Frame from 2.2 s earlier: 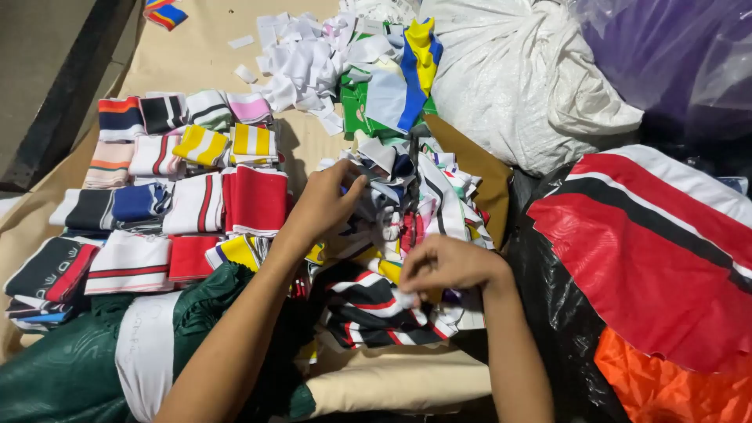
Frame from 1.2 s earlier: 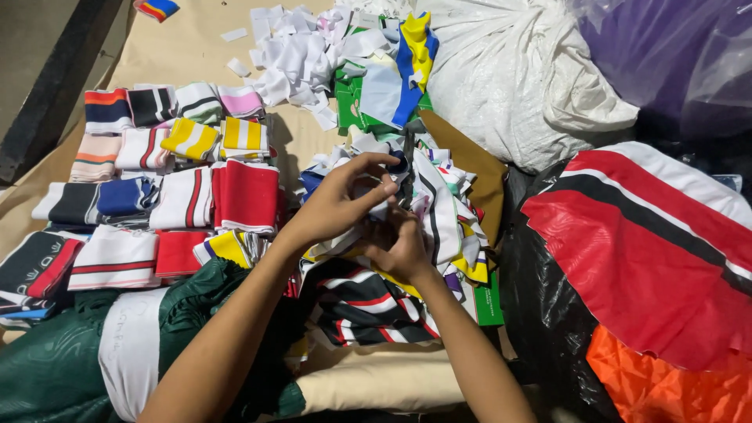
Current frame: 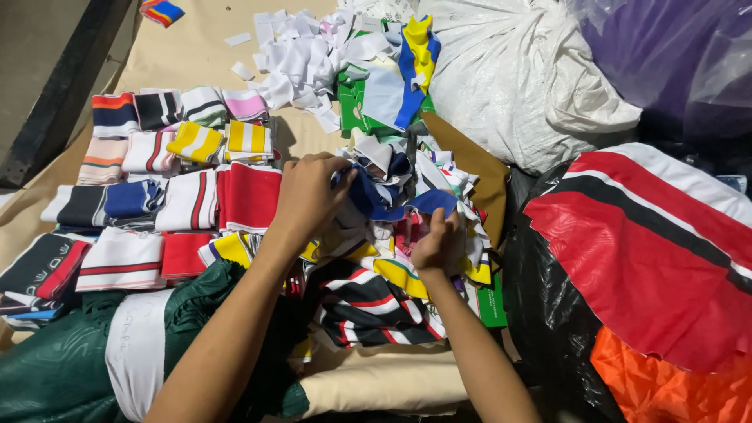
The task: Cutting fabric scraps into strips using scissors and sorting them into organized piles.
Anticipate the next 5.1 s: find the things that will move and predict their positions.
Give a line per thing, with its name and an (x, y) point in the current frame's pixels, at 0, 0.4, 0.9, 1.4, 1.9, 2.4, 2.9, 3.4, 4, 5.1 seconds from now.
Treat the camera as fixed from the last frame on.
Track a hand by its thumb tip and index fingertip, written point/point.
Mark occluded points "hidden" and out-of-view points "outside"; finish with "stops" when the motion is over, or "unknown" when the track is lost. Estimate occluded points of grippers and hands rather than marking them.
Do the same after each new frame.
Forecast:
blue and white fabric strip: (388, 211) (386, 204) (403, 195) (416, 191) (396, 185) (379, 169) (407, 184) (391, 176) (408, 192) (411, 199)
left hand: (353, 175)/(352, 169) (397, 193)/(395, 183) (401, 202)/(395, 188) (395, 214)/(385, 222) (401, 199)/(396, 205) (360, 137)/(384, 150) (381, 208)/(372, 217) (389, 166)/(393, 137) (401, 201)/(401, 205) (375, 191)/(375, 191)
right hand: (442, 223)/(436, 219) (383, 228)/(400, 188) (417, 191)/(406, 200) (438, 187)/(430, 184) (397, 204)/(403, 185) (383, 211)/(385, 220) (447, 176)/(435, 180) (391, 206)/(393, 211) (408, 190)/(413, 196) (428, 189)/(418, 182)

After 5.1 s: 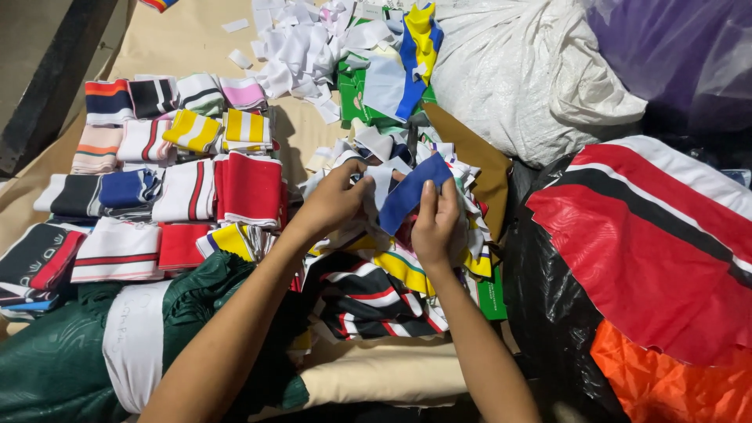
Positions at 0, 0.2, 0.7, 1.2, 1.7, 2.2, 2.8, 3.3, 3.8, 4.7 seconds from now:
blue and white fabric strip: (411, 192) (413, 191) (398, 198) (389, 200) (390, 191) (386, 188) (382, 193) (404, 181) (393, 153) (326, 143)
left hand: (375, 183)/(375, 183) (368, 178)/(370, 175) (383, 158)/(378, 170) (386, 171)/(381, 178) (380, 202)/(378, 165) (374, 183)/(360, 150) (388, 189)/(383, 148) (374, 194)/(372, 184) (334, 147)/(341, 134) (226, 114)/(208, 98)
right hand: (429, 181)/(419, 174) (424, 185)/(429, 168) (398, 197)/(399, 175) (390, 197)/(389, 171) (403, 186)/(393, 176) (375, 201)/(376, 215) (406, 182)/(395, 221) (441, 183)/(438, 181) (455, 174)/(462, 157) (450, 175)/(447, 164)

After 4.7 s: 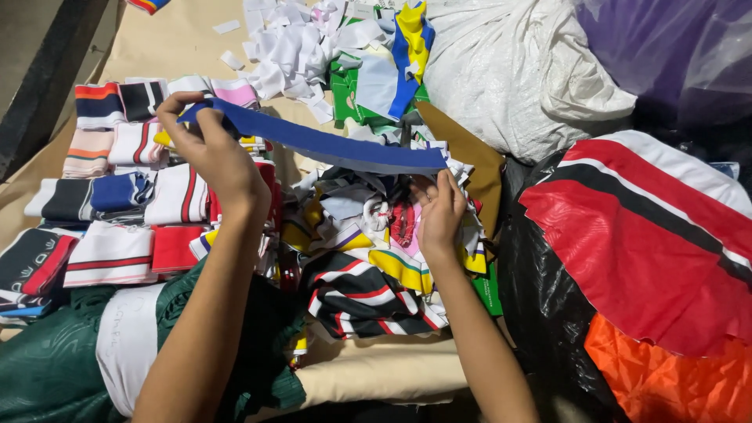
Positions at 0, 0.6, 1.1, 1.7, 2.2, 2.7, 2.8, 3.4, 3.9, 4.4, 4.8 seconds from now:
blue and white fabric strip: (320, 145) (347, 144) (342, 170) (347, 168) (372, 179) (382, 180) (382, 182) (381, 185) (378, 180) (378, 182) (381, 187)
left hand: (218, 117)/(199, 101) (266, 113)/(222, 96) (256, 125)/(232, 92) (262, 113)/(219, 78) (375, 193)/(343, 102) (379, 186)/(357, 124) (380, 181)/(356, 134) (391, 184)/(378, 149) (392, 189)/(384, 162) (395, 189)/(388, 173) (395, 189)/(381, 186)
right hand: (444, 174)/(441, 163) (460, 171)/(461, 167) (452, 170)/(464, 169) (462, 172)/(462, 170) (411, 190)/(400, 175) (402, 189)/(399, 190) (399, 188)/(399, 192) (396, 190)/(393, 195) (395, 191)/(394, 199) (394, 194)/(393, 206) (398, 194)/(393, 212)

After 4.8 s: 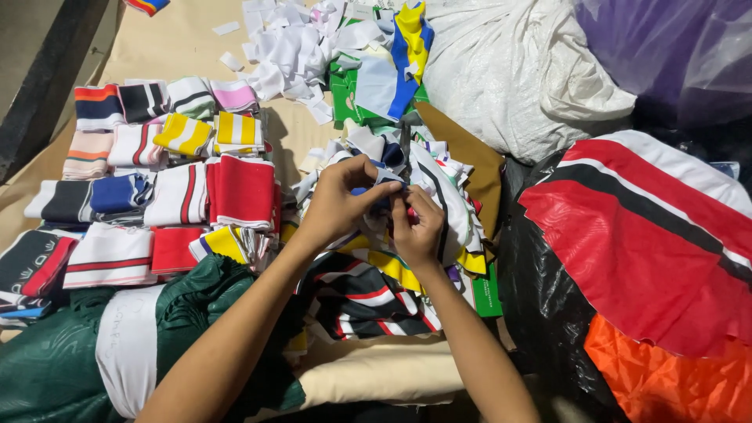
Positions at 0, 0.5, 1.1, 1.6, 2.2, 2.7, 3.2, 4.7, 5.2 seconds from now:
blue and white fabric strip: (381, 186) (380, 188) (372, 190) (374, 181) (336, 145) (322, 143) (310, 142) (357, 173) (351, 173)
left hand: (395, 187)/(381, 184) (397, 182)/(387, 188) (405, 184)/(406, 173) (387, 168)/(392, 163) (203, 100)/(214, 96) (183, 99)/(200, 104) (169, 95)/(182, 100) (403, 185)/(412, 170) (411, 187)/(411, 159)
right hand: (397, 192)/(393, 210) (398, 190)/(392, 209) (397, 193)/(397, 213) (413, 187)/(398, 201) (460, 167)/(463, 169) (445, 167)/(467, 163) (442, 167)/(457, 164) (413, 180)/(424, 189) (440, 188)/(436, 188)

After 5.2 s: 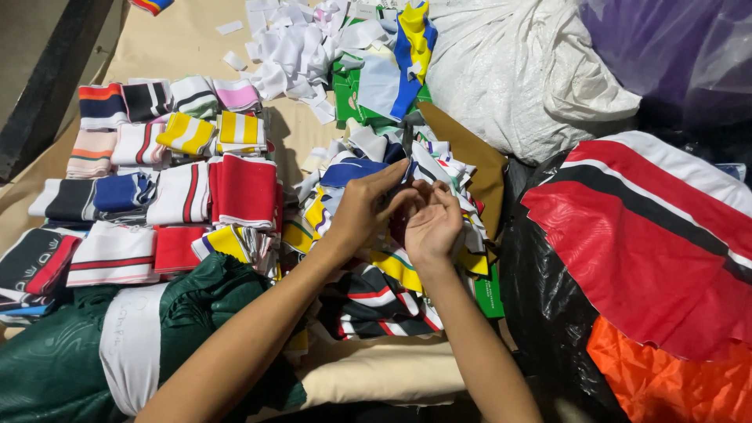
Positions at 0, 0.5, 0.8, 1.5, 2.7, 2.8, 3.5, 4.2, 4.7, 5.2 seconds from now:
blue and white fabric strip: (353, 174) (359, 154) (353, 170) (330, 164) (379, 191) (389, 194) (404, 183) (379, 191) (380, 198) (371, 167)
left hand: (412, 189)/(412, 161) (337, 124)/(352, 120) (333, 123)/(348, 122) (292, 121)/(303, 116) (381, 157)/(395, 144) (394, 176)/(413, 164) (382, 173)/(404, 170) (383, 171)/(390, 170) (385, 191)/(380, 188) (355, 172)/(348, 171)
right hand: (442, 190)/(437, 190) (383, 199)/(395, 169) (367, 211)/(371, 194) (366, 211)/(364, 199) (392, 187)/(384, 207) (398, 185)/(395, 203) (419, 185)/(415, 199) (386, 200)/(380, 212) (393, 204)/(393, 210) (395, 168)/(397, 164)

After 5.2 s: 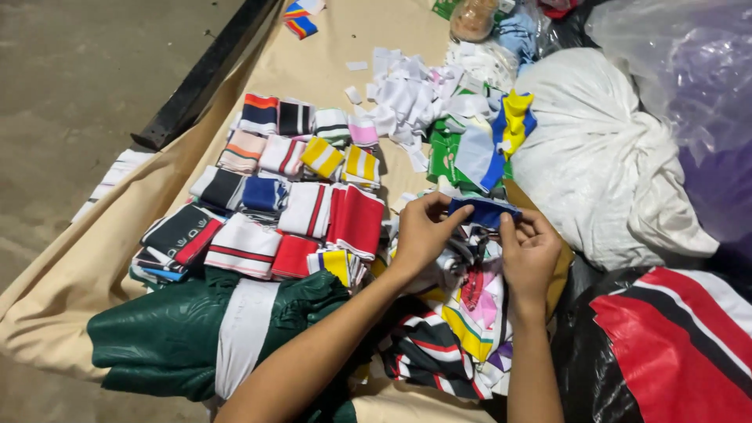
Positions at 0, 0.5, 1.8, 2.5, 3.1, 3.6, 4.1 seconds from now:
blue and white fabric strip: (484, 210) (421, 181) (405, 168) (348, 152) (262, 201) (341, 123) (338, 149)
left hand: (470, 212)/(460, 209) (412, 178)/(404, 179) (407, 165)/(400, 170) (393, 189)/(400, 189) (405, 180)/(416, 183) (421, 191)/(433, 198) (422, 198)/(436, 205)
right hand: (507, 216)/(508, 213) (443, 180)/(448, 176) (417, 171)/(407, 162) (353, 150)/(349, 132) (270, 194)/(258, 178) (346, 117)/(341, 98) (340, 142)/(332, 124)

